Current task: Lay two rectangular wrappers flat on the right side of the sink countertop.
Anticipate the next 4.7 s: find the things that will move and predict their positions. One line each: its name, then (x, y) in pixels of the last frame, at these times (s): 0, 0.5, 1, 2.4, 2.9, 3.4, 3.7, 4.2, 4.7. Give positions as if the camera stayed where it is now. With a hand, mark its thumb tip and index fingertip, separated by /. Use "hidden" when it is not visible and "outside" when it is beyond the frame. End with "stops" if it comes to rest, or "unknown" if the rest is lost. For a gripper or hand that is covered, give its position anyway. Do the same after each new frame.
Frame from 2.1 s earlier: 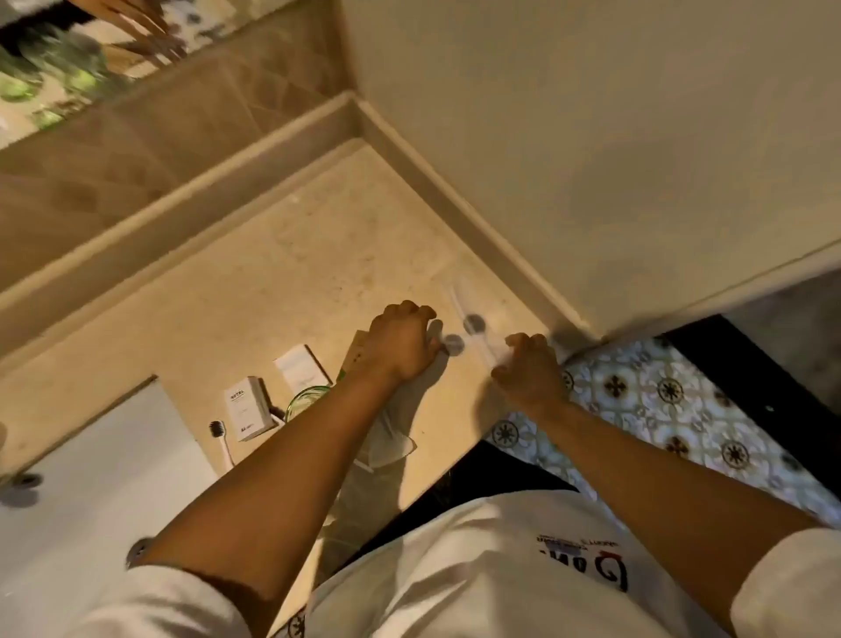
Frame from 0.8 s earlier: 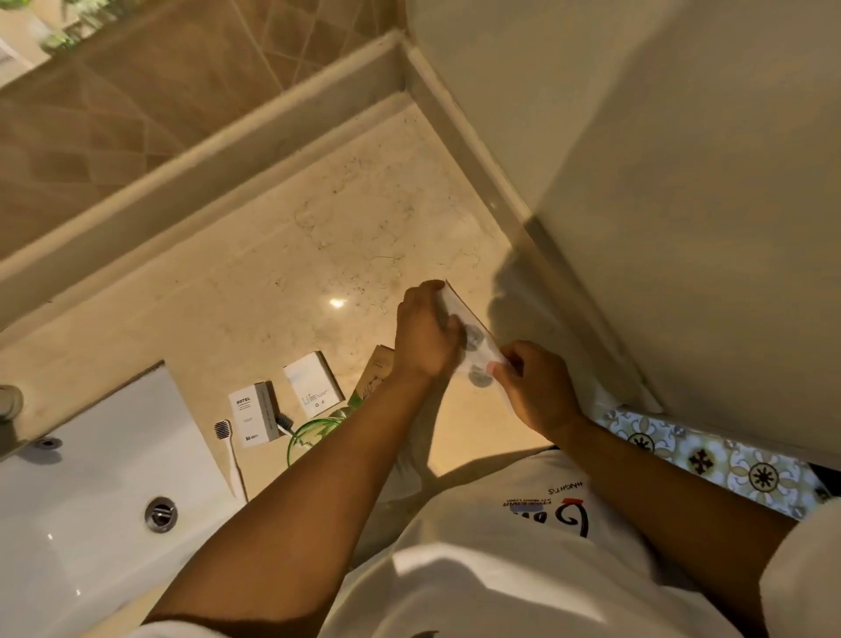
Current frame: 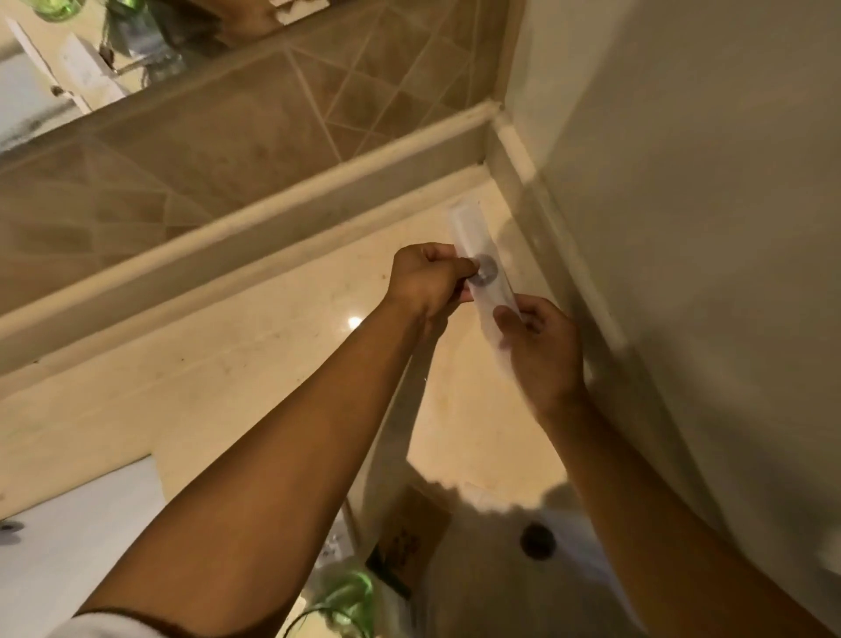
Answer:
translucent wrapper with round grey logo: (486, 276) (487, 251) (486, 250) (503, 241) stops
translucent wrapper with round grey logo: (537, 541) (537, 541) (537, 541) (537, 541) (537, 541) (538, 555) (538, 560) (535, 553) (487, 433)
left hand: (471, 270)/(463, 271) (470, 235)/(460, 245) (468, 256)/(468, 223) (487, 337)/(469, 339) (496, 543)/(500, 503) (498, 547)/(506, 514) (496, 557)/(502, 523) (493, 525)/(494, 498) (467, 399)/(456, 412)
right hand: (500, 306)/(503, 306) (512, 325)/(526, 289) (470, 339)/(488, 292) (517, 417)/(517, 392) (542, 579)/(554, 540) (551, 578)/(564, 553) (549, 579)/(563, 545) (547, 574)/(572, 602) (509, 451)/(503, 471)

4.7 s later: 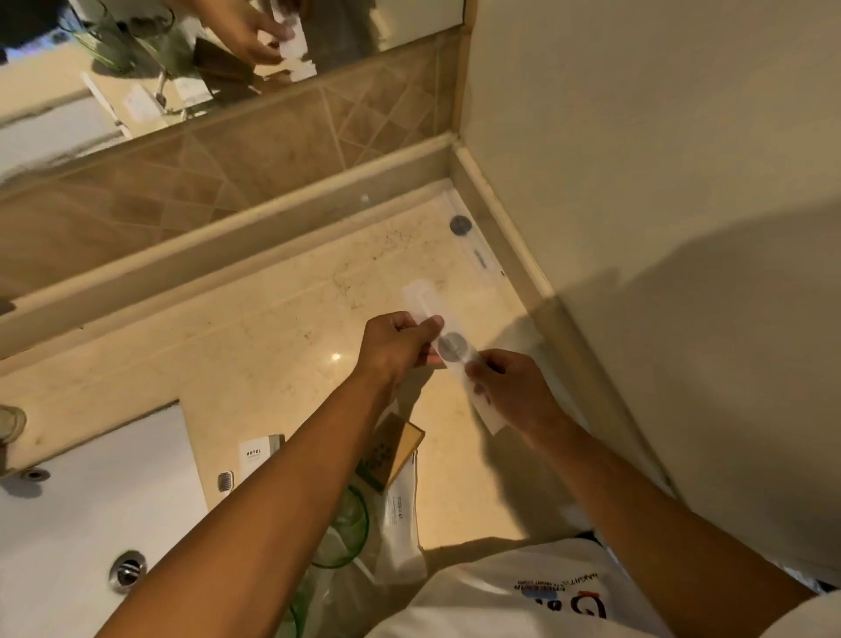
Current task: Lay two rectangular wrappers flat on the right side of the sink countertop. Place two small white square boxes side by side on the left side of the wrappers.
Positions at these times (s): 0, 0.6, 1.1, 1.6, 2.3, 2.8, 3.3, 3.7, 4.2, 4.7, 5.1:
translucent wrapper with round grey logo: (455, 351) (428, 267) (429, 261) (431, 253) stops
small white box with grey stripe: (329, 445) (329, 445) (329, 445) (329, 445) (329, 445) (329, 445) (329, 445) (329, 445) (329, 445) (325, 441) (340, 352)
left hand: (439, 324)/(432, 339) (412, 252)/(407, 261) (421, 259)/(411, 248) (435, 265)/(423, 233) (433, 255)/(421, 223) (434, 255)/(423, 224) (416, 293)/(407, 280) (364, 368)/(365, 366) (289, 458)/(289, 443) (301, 443)/(303, 428) (331, 372)/(323, 346)
right hand: (471, 362)/(467, 380) (447, 288)/(447, 292) (450, 295)/(456, 276) (448, 298)/(448, 273) (446, 290)/(449, 267) (447, 291)/(449, 263) (444, 325)/(438, 311) (421, 413)/(411, 391) (366, 431)/(358, 417) (332, 433)/(341, 427) (352, 349)/(356, 329)

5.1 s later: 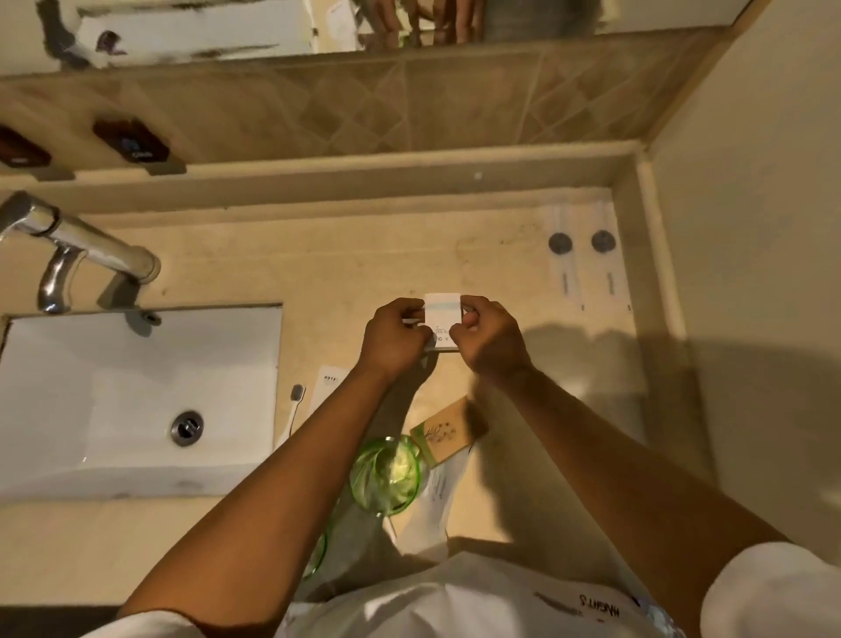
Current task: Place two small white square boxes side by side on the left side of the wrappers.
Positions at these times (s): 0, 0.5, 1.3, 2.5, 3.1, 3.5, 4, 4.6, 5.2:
small white box with grey stripe: (443, 321) (502, 216) (505, 209) stops
small white box with HOTEL print: (331, 384) (331, 384) (331, 384) (331, 384) (332, 384) (375, 306) (436, 268) (445, 260) (472, 213)
left hand: (428, 336)/(427, 308) (486, 242)/(503, 229) (492, 233)/(503, 226) (298, 385)/(296, 372) (321, 379)/(320, 373) (365, 321)/(360, 289) (422, 289)/(432, 267) (437, 294)/(447, 259) (464, 239)/(472, 214)
right hand: (459, 323)/(464, 305) (521, 231)/(522, 205) (514, 228)/(525, 199) (347, 380)/(348, 359) (343, 371)/(347, 367) (400, 296)/(402, 285) (454, 268)/(453, 253) (493, 231)/(500, 216) (501, 221)/(506, 202)

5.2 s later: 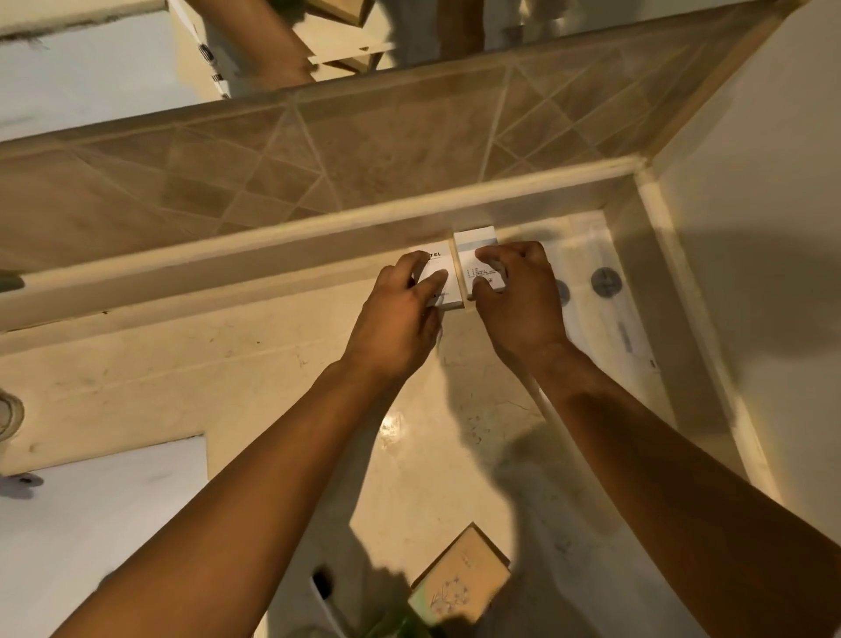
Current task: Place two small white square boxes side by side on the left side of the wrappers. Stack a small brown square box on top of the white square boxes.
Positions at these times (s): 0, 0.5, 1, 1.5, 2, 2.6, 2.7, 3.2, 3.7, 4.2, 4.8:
small white box with grey stripe: (478, 259) (476, 259) (479, 262) (478, 282) stops
small brown box: (459, 580) (459, 580) (459, 580) (459, 580) (459, 580) (442, 540) (436, 509) (422, 368) (451, 257) (456, 250) (457, 249)
left hand: (434, 308)/(439, 273) (434, 305)/(442, 271) (436, 327)/(428, 258) (335, 468)/(339, 453) (300, 611)/(310, 599) (398, 562)/(404, 553) (395, 542)/(400, 534) (385, 393)/(378, 370) (426, 282)/(413, 245) (432, 272)/(423, 238) (429, 289)/(398, 250)
right hand: (477, 277)/(479, 250) (471, 277)/(478, 250) (477, 297)/(492, 265) (441, 439)/(417, 430) (442, 553)/(446, 510) (466, 520)/(471, 494) (464, 496)/(469, 473) (455, 354)/(459, 348) (485, 251)/(491, 240) (489, 248)/(496, 232) (492, 271)/(508, 252)

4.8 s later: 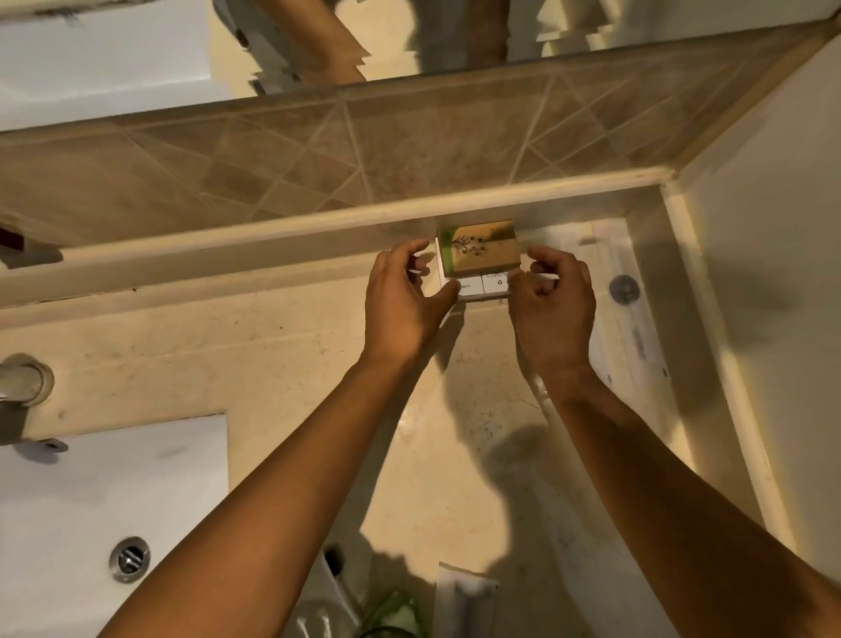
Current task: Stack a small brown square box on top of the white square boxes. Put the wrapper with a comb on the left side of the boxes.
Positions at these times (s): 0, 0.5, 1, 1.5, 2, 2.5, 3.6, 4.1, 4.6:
wrapper with a comb: (465, 604) (465, 604) (465, 604) (465, 604) (458, 587) (466, 549) (399, 327) (397, 324) (401, 318)
left hand: (453, 285)/(424, 245) (331, 430)/(341, 417) outside/(333, 629) outside/(361, 611) (458, 634)/(467, 581) (471, 557)/(464, 554) (370, 316)/(369, 316) (377, 306)/(367, 287) (380, 339)/(383, 306)
right hand: (516, 272)/(531, 254) (457, 436)/(444, 420) (431, 605)/(421, 605) outside outside/(483, 614) (476, 597)/(492, 600) (399, 331)/(405, 330) (397, 326)/(419, 306) (404, 334)/(409, 306)

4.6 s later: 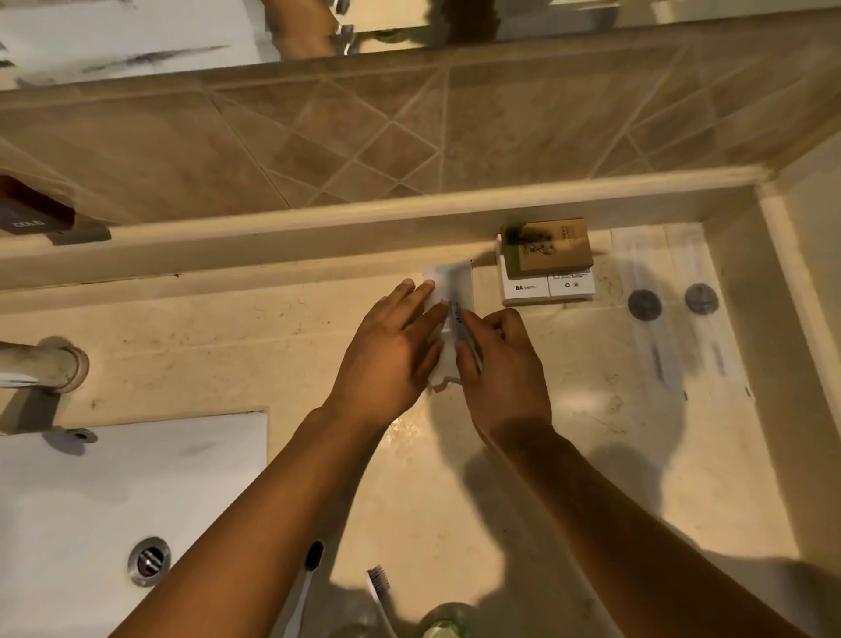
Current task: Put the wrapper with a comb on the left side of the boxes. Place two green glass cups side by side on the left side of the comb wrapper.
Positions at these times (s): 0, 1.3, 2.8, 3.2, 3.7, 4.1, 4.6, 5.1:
wrapper with a comb: (451, 320) (462, 271) stops
green glass cup: (447, 629) (447, 629) (425, 537) (380, 368) (368, 274) (369, 260) (368, 260) (366, 267)
left hand: (435, 341)/(438, 305) (387, 527)/(407, 516) (379, 595)/(373, 542) (341, 419)/(328, 372) (340, 319)/(329, 277) (343, 302)/(335, 263) (341, 303)/(333, 265) (329, 308)/(316, 275)
right hand: (463, 337)/(467, 306) (512, 509)/(489, 492) (426, 614)/(434, 528) (380, 430)/(401, 358) (381, 327)/(393, 266) (379, 311)/(397, 248) (378, 306)/(398, 246) (372, 318)/(406, 251)

